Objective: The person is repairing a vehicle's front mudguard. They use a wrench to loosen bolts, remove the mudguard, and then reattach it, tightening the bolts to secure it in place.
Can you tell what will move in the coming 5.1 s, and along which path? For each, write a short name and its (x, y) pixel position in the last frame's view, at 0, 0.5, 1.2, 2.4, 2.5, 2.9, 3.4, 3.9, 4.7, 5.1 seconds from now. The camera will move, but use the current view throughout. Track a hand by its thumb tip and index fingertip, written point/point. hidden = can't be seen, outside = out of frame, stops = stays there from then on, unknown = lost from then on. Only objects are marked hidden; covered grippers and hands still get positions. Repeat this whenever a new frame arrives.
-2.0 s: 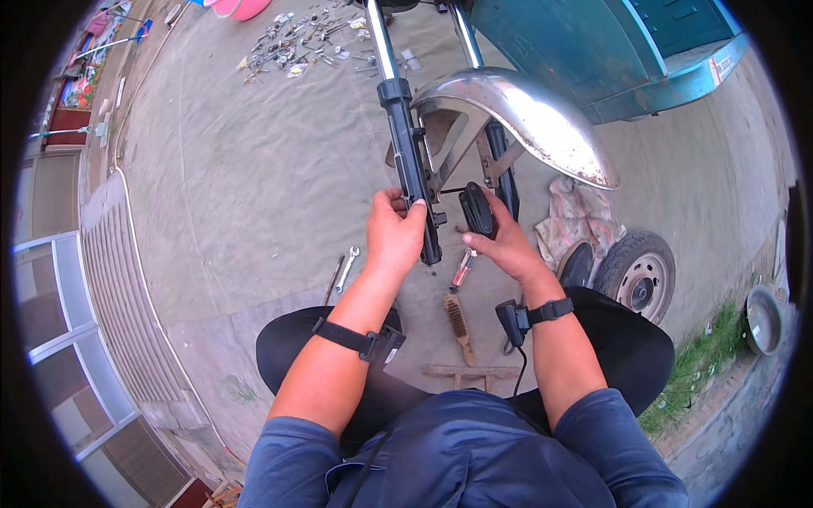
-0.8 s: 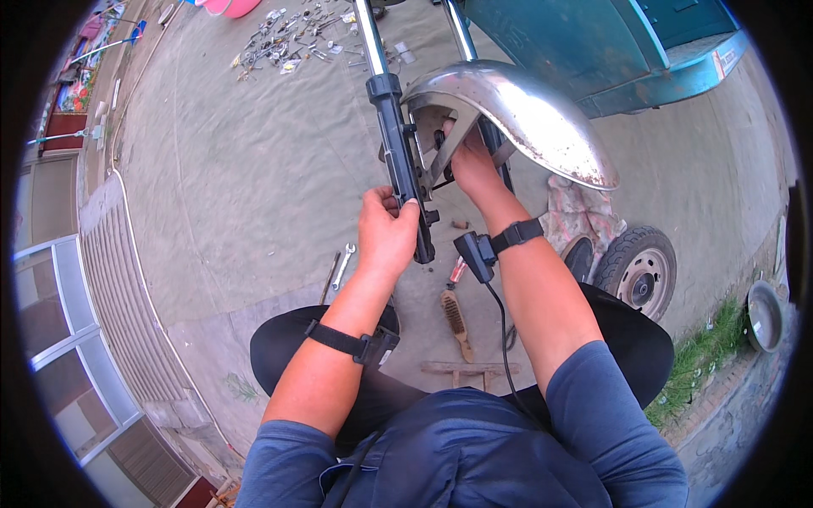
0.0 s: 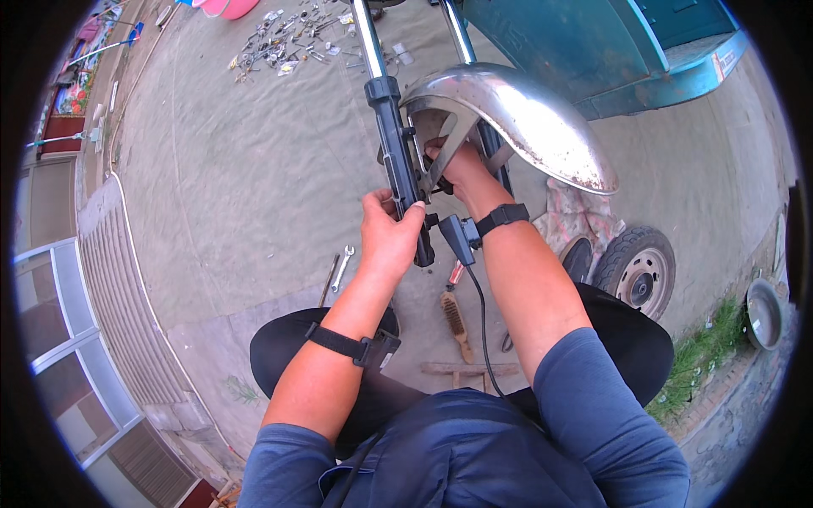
black folding hex key set: (438, 174) (448, 189) (474, 204) (473, 191) (474, 190) (477, 182) (471, 171) (463, 173) (458, 180) (453, 177)
left hand: (417, 203)/(387, 194) (422, 202)/(390, 191) (419, 199)/(388, 190) (426, 203)/(399, 191) stops
right hand: (422, 149)/(421, 145) (458, 161)/(436, 172) (467, 217)/(476, 189) (460, 201)/(469, 173) (460, 193)/(465, 174) (464, 174)/(462, 173) (459, 154)/(460, 155) (467, 146)/(455, 163) (446, 128)/(442, 156) (434, 133)/(434, 155)

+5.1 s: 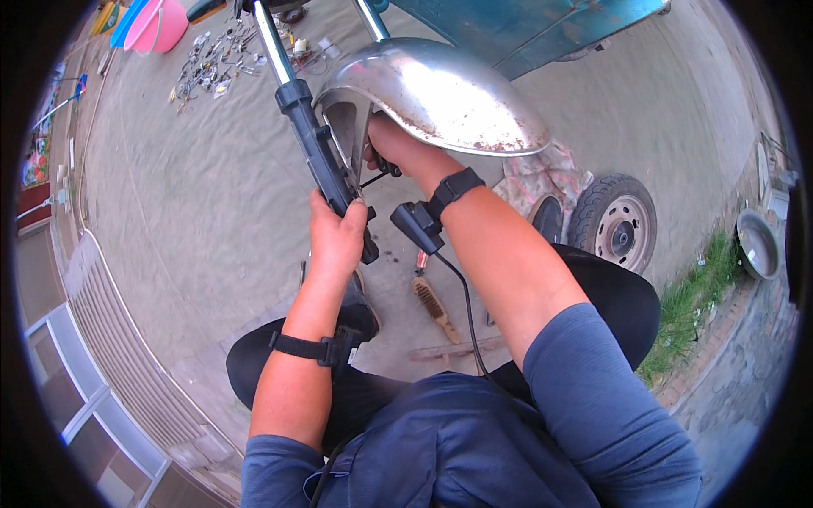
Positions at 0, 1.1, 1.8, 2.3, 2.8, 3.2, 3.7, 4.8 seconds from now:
black folding hex key set: (387, 164) (385, 163) (382, 149) (382, 161) (375, 148) (375, 150) (373, 155) (369, 149)
right hand: (358, 124)/(363, 146) (361, 110)/(362, 146) (372, 158)/(379, 114) (383, 175)/(374, 120) (389, 156)/(382, 113) (393, 156)/(383, 131) (394, 166)/(378, 131) (386, 156)/(377, 138)

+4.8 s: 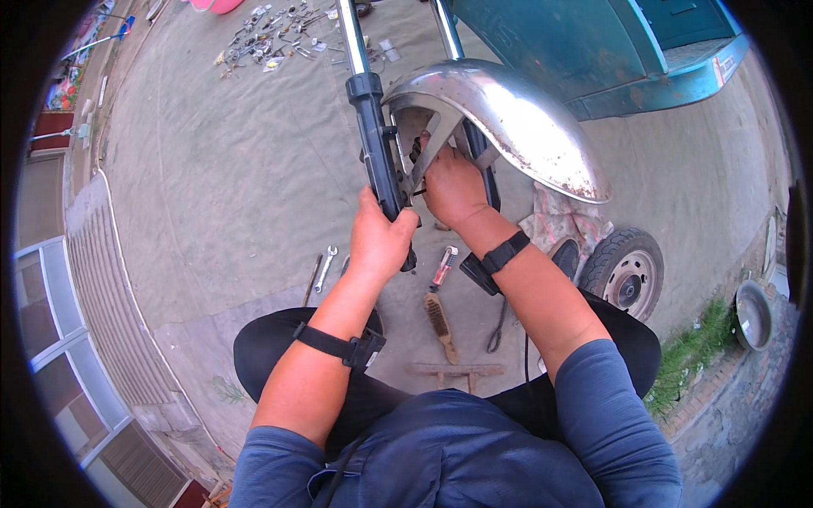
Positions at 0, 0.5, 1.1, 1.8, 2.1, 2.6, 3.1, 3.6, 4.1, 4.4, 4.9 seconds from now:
black folding hex key set: (419, 159) (416, 164) (416, 167) (417, 161) (417, 157) (423, 157) (437, 160) (488, 273) (484, 303) (496, 322) (495, 317)
left hand: (406, 210)/(383, 197) (407, 212)/(385, 201) (407, 213)/(386, 197) (405, 209)/(383, 193) (409, 207)/(387, 191) (417, 202)/(384, 185) (413, 202)/(380, 184) (469, 296)/(479, 234) (484, 324)/(480, 291) (491, 341)/(494, 310) (490, 336)/(493, 305)
right hand: (434, 170)/(430, 150) (438, 179)/(426, 162) (435, 192)/(420, 161) (436, 179)/(420, 146) (435, 180)/(425, 145) (434, 184)/(433, 164) (450, 169)/(442, 136) (491, 294)/(484, 272) (564, 214)/(597, 186) (569, 180)/(573, 171) (575, 171)/(573, 167)

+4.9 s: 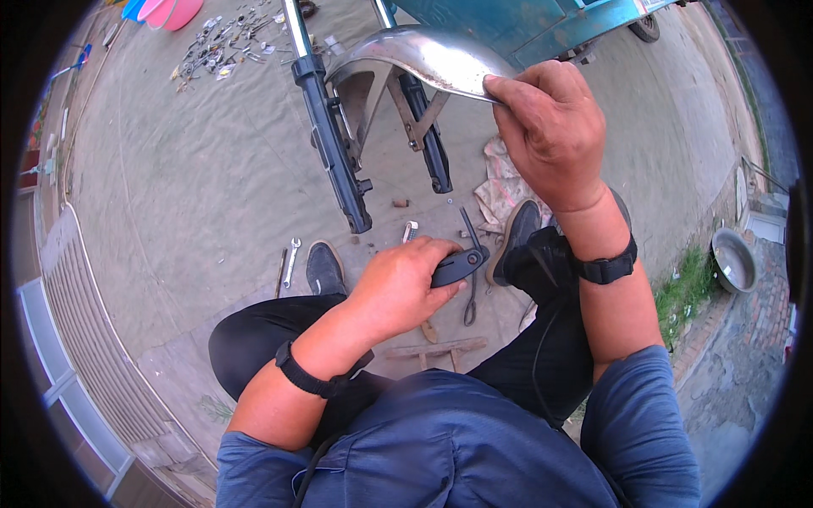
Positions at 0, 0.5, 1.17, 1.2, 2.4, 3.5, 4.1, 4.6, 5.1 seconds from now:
black folding hex key set: (457, 265) (459, 257) (461, 259) (462, 260) (387, 187) (367, 169) hidden hidden hidden
left hand: (456, 286)/(454, 254) (457, 279)/(454, 245) (462, 278)/(458, 248) (462, 279)/(457, 247) (352, 181)/(326, 158) (307, 165)/(292, 157) (309, 158)/(298, 153) (306, 147)/(324, 160) (305, 146)/(325, 160)
right hand: (502, 97)/(495, 87) (499, 103)/(493, 94) (497, 101)/(491, 93) (498, 101)/(492, 93) (399, 153)/(387, 153) (369, 141)/(356, 136) (362, 137)/(357, 129) (362, 132)/(352, 134) (363, 132)/(353, 140)

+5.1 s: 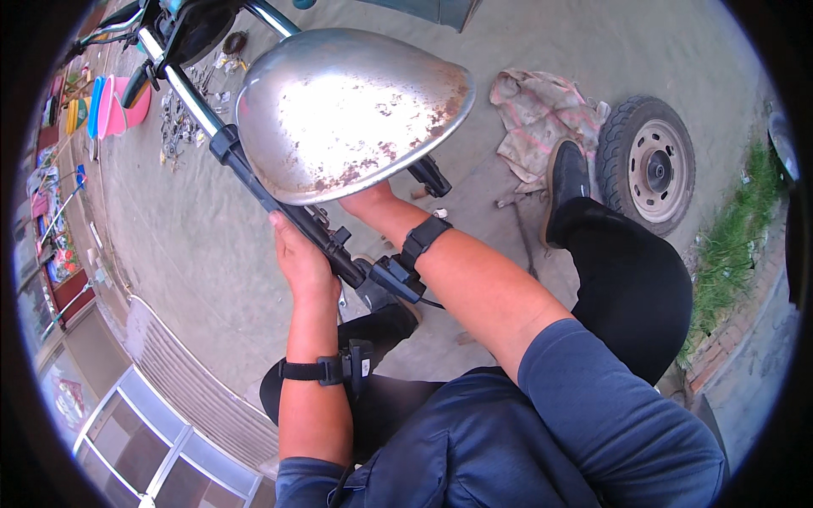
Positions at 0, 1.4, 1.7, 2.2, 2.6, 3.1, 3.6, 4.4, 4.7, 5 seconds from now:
right hand: (332, 155)/(331, 161) (354, 172)/(348, 183) (347, 177)/(338, 188) (348, 177)/(335, 181) (348, 178)/(335, 182) (342, 175)/(330, 179) (344, 179)/(334, 172) (339, 188)/(332, 162) (343, 190)/(335, 168) (342, 189)/(334, 170)

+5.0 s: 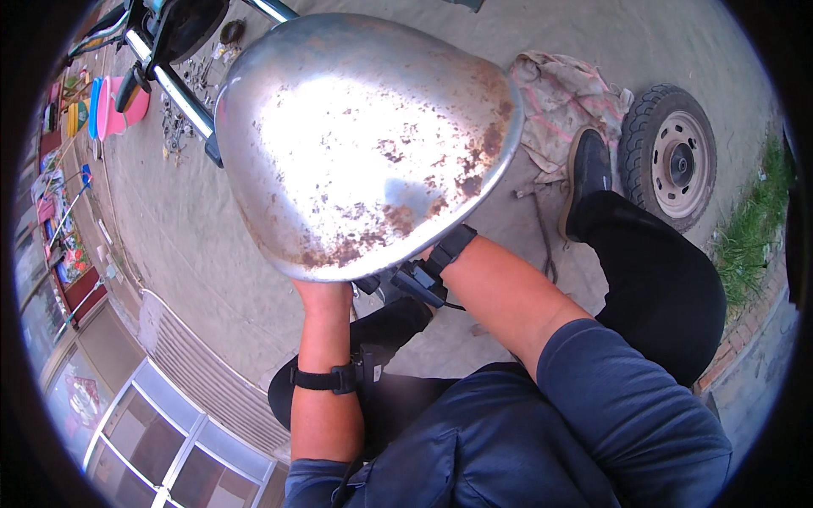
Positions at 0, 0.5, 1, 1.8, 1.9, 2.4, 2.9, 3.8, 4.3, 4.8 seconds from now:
black folding hex key set: hidden hidden hidden hidden hidden (350, 175) (355, 170) (369, 166) (369, 166) (398, 205)
left hand: (274, 226)/(310, 215) (307, 220)/(309, 209) (293, 221)/(306, 205) (279, 217)/(311, 203) (279, 216)/(312, 203) (282, 221)/(315, 207) (280, 240)/(298, 223) (291, 242)/(309, 222) stops
right hand: (352, 184)/(342, 162) (351, 169)/(340, 153) (354, 146)/(343, 174) (358, 156)/(350, 183) (361, 161)/(354, 181) (359, 152)/(352, 171) (359, 150)/(352, 165) (347, 165)/(353, 161) (348, 163)/(351, 162) (388, 174)/(384, 188)

